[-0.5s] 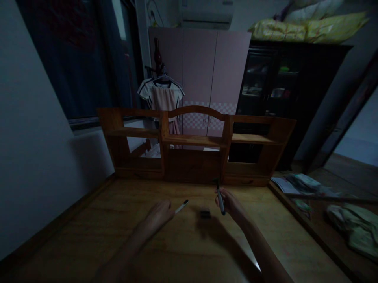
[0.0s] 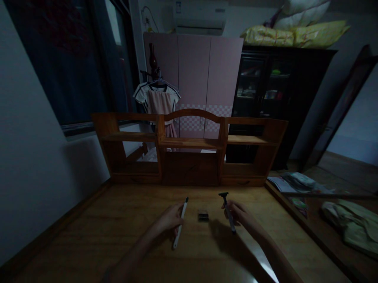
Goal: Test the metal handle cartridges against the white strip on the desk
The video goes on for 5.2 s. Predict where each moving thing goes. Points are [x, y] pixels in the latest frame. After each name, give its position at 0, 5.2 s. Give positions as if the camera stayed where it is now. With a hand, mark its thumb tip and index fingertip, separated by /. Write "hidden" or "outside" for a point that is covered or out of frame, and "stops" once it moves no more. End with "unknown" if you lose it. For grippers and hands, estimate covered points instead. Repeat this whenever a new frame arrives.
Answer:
white toothbrush with dark bristles: [181, 223] [256, 230]
metal razor handle: [229, 214] [280, 225]
dark razor cartridge: [223, 194] [269, 211]

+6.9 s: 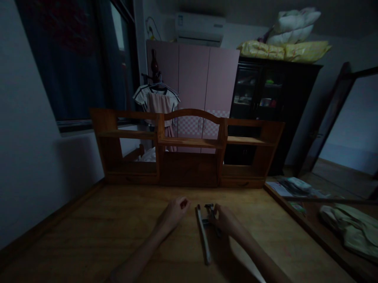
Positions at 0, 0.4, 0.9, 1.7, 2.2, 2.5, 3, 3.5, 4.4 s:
white toothbrush with dark bristles: [203, 233] [181, 234] [172, 229] [179, 235] stops
metal razor handle: [213, 218] [202, 216] [201, 211] [199, 203] [199, 203] [200, 202] [201, 202] [203, 199] [209, 195]
razor cartridge tray: [206, 222] [191, 219] stops
dark razor cartridge: [209, 206] [197, 205] [195, 203] [192, 200] [192, 200] [192, 200] [192, 201] [190, 199] [192, 213]
left hand: [190, 202]/[189, 206] [184, 207]/[188, 202] [178, 199]/[182, 196] [191, 201]/[195, 201] [190, 199]/[195, 201] [191, 201]/[194, 199] [192, 201]/[192, 201] [190, 200]/[190, 200] [192, 211]/[195, 212]
right hand: [213, 217]/[214, 213] [199, 207]/[202, 209] unknown

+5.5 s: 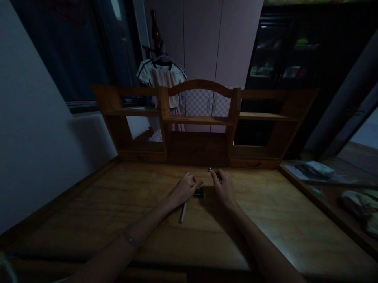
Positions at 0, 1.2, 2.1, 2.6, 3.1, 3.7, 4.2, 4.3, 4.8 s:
white toothbrush with dark bristles: [184, 208] [187, 174] [191, 168] [193, 171] stops
left hand: [202, 181]/[199, 186] [188, 177]/[187, 179] [192, 174]/[193, 165] [194, 176]/[196, 167] stops
right hand: [213, 172]/[213, 176] [216, 174]/[218, 166] [215, 173]/[211, 174] [214, 173]/[209, 176] stops

